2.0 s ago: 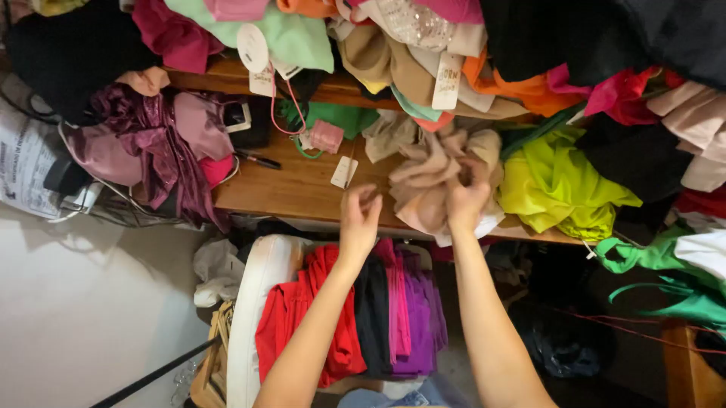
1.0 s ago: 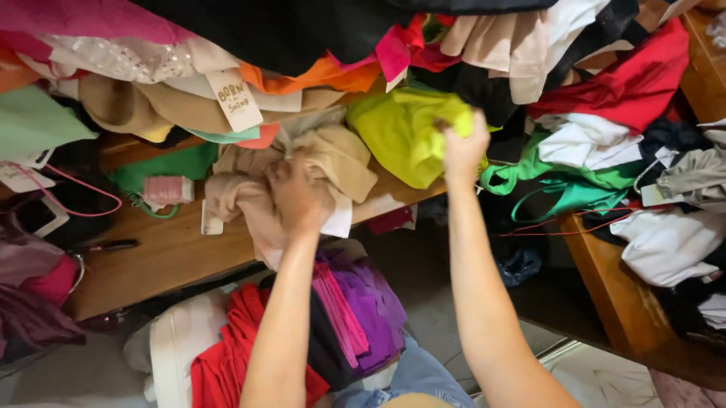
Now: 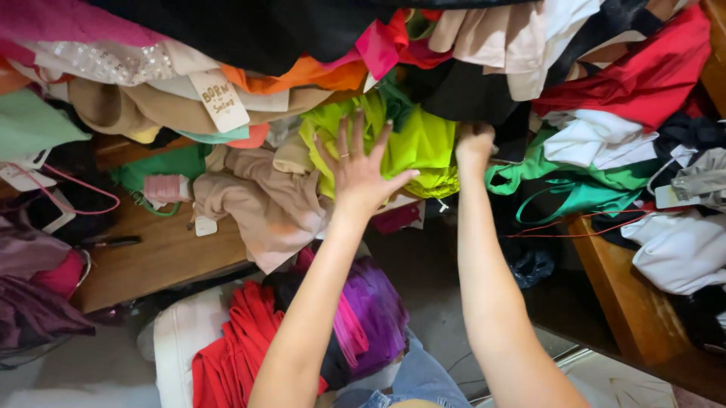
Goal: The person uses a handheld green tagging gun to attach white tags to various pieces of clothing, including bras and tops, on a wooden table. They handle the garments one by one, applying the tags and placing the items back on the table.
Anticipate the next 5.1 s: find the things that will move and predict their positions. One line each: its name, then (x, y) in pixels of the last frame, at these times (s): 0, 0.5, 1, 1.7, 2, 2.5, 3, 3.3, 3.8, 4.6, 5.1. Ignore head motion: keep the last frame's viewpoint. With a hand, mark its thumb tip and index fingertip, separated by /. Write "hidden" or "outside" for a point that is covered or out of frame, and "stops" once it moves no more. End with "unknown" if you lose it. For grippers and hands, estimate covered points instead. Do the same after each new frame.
green tagging gun: hidden hidden hidden (460, 199) (391, 236) (257, 227) (298, 224) (298, 224) (341, 184) (350, 160) (345, 165)
lime green garment: (391, 145) (382, 141) (377, 144) (413, 133) (409, 141) stops
beige garment: (276, 213) (276, 213) (276, 213) (276, 213) (276, 213) (276, 213) (276, 213) (276, 213) (236, 234) (227, 235) (159, 283)
beige garment: (221, 190) (221, 190) (221, 190) (221, 190) (221, 190) (221, 190) (221, 190) (221, 190) (226, 202) (247, 201) (205, 228)
cream garment: (293, 155) (293, 155) (293, 155) (293, 155) (293, 155) (293, 155) (293, 155) (293, 155) (293, 155) (301, 142) (307, 140)
left hand: (417, 174)/(390, 126) (393, 171)/(386, 131) (381, 160)/(373, 133) (463, 154)/(446, 125) (320, 213)/(318, 200) (192, 222)/(182, 219) (171, 238)/(166, 235) (171, 253)/(165, 250) (244, 161)/(209, 167) (337, 186)/(336, 174) (247, 160)/(255, 164)
right hand: (466, 121)/(472, 121) (447, 98)/(452, 99) (439, 116)/(439, 118) (448, 203)/(434, 202) (379, 244)/(378, 238) (254, 255)/(255, 213) (301, 249)/(308, 198) (300, 248)/(307, 202) (326, 204)/(343, 167) (328, 181)/(352, 138) (322, 184)/(346, 155)

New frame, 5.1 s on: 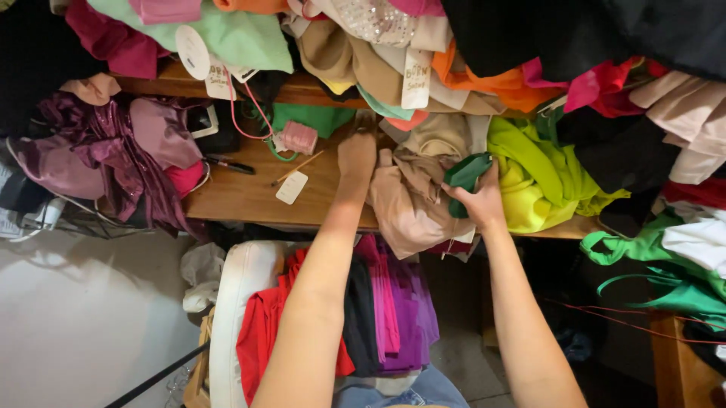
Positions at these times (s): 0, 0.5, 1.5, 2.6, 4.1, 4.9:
green tagging gun: (465, 177) (459, 186) (448, 253) (460, 225) (438, 257) (455, 217)
beige garment: hidden hidden (423, 208) (383, 177) (381, 250) (385, 227)
pink and white tag: hidden hidden (401, 255) (439, 211) (415, 261) (431, 198)
white paper tag: (365, 119) (358, 146) (347, 160) stops
left hand: (366, 139)/(370, 145) (341, 153)/(343, 147) (396, 253)/(395, 240) (336, 152)/(342, 150) (376, 257)/(374, 239) (343, 223)/(368, 205)
right hand: (437, 186)/(469, 167) (443, 206)/(466, 170) (420, 262)/(419, 248) (454, 210)/(442, 208) (441, 256)/(424, 247) (448, 202)/(431, 199)

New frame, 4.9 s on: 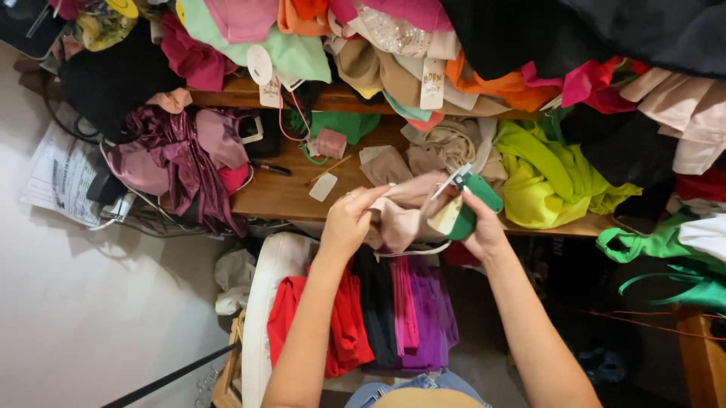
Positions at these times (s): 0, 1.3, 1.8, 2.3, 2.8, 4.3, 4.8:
green tagging gun: (468, 201) (465, 215) (493, 192) (493, 214) (460, 263) (456, 279) (438, 312)
beige garment: (406, 211) (407, 235) (405, 230) (412, 241) (409, 243) (431, 269) (437, 276)
pink and white tag: (447, 185) (431, 194) (459, 165) (460, 202) (421, 257) (446, 288) (451, 295)
left hand: (369, 207)/(391, 191) (384, 214)/(390, 218) (351, 227)/(347, 227) (387, 231)/(389, 225) (417, 252)/(404, 234) (433, 271)/(432, 262) (449, 281)/(453, 246)
right hand: (461, 187)/(447, 186) (429, 224)/(440, 215) (450, 199)/(464, 197) (466, 212)/(469, 200) (429, 262)/(427, 263) (450, 276)/(426, 282) (428, 269)/(407, 283)

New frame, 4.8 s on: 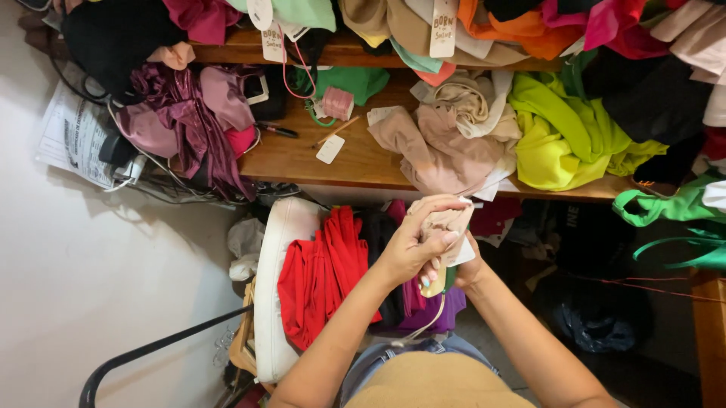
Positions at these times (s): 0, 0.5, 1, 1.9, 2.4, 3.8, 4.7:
green tagging gun: (446, 270) (453, 265) (455, 209) (495, 192) (493, 193) (485, 196) (490, 214)
beige garment: (445, 227) (445, 229) (418, 223) (338, 137) (282, 143) (276, 150) (276, 150)
pink and white tag: (459, 250) (458, 252) (431, 225) (336, 168) (291, 141) (294, 149) (294, 149)
pink and white tag: hidden hidden hidden hidden hidden (384, 104) (426, 212)
left hand: (457, 232)/(462, 197) (461, 233)/(473, 210) (414, 209)/(421, 205) (301, 96)/(279, 79) (280, 144)/(282, 141) (377, 107)/(376, 107) (421, 206)/(419, 204)
right hand: (437, 227)/(415, 242) (441, 227)/(419, 252) (422, 207)/(424, 195) (474, 182)/(471, 192) (464, 182)/(463, 196) (457, 191)/(458, 191) (444, 208)/(449, 206)

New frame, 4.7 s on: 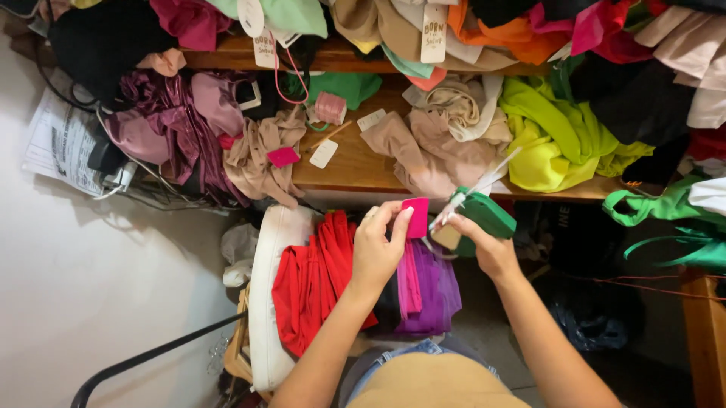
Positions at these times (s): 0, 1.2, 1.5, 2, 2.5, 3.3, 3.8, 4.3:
green tagging gun: (479, 219) (515, 225) (509, 215) (524, 215) (494, 174) (536, 132) (531, 157) (526, 129)
beige garment: (445, 159) (438, 157) (441, 142) (426, 168) (430, 161) (454, 157) (439, 170) (460, 208)
pink and white tag: (415, 218) (478, 210) (486, 188) (502, 189) (460, 167) (498, 117) (506, 144) (502, 132)
left hand: (410, 212)/(409, 210) (423, 117)/(423, 109) (440, 120)/(439, 117) (395, 175)/(399, 164) (460, 134)/(456, 123) (414, 182)/(402, 168) (383, 180)/(367, 171) (464, 161)/(449, 121)
right hand: (433, 214)/(438, 212) (484, 215)/(485, 216) (496, 200)/(479, 208) (517, 201)/(504, 207) (487, 176)/(480, 174) (514, 135)/(520, 120) (517, 156)/(510, 147) (512, 142)/(477, 116)

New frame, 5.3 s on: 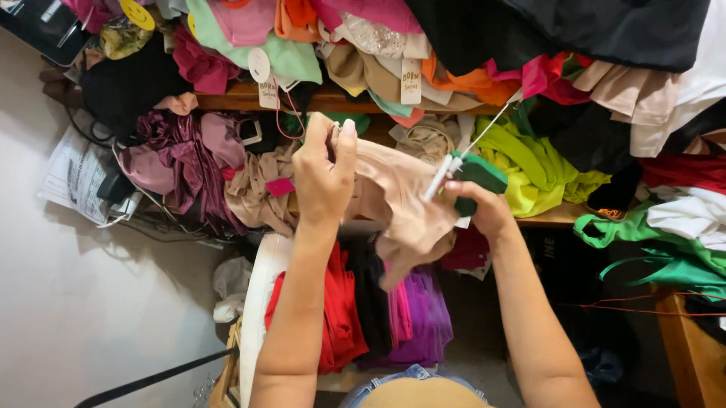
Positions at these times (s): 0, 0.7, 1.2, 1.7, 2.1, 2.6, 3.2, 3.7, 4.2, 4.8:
green tagging gun: (474, 180) (425, 243) (455, 205) (452, 185) (475, 193) (490, 214) (492, 223) (448, 245) (440, 248) (441, 247)
beige garment: (403, 204) (380, 195) (378, 212) (395, 206) (407, 209) (411, 220) (396, 226) (403, 267) (387, 259) (398, 264)
pink and white tag: (438, 179) (398, 232) (416, 211) (408, 191) (434, 192) (448, 210) (451, 220) (412, 267) (405, 260) hidden
left hand: (347, 127)/(340, 145) (350, 129)/(341, 155) (392, 160)/(385, 166) (328, 204)/(353, 228) (376, 214)/(375, 208) (362, 219)/(366, 225) (385, 214)/(383, 197) (403, 249)/(404, 245) (388, 244)/(390, 245) (395, 248)/(395, 244)
right hand: (451, 190)/(448, 171) (413, 243)/(405, 239) (424, 219)/(407, 164) (424, 207)/(421, 189) (464, 209)/(459, 189) (472, 222)/(469, 198) (466, 231)/(467, 197) (432, 264)/(406, 237) (419, 268)/(422, 265) (415, 258)/(421, 259)

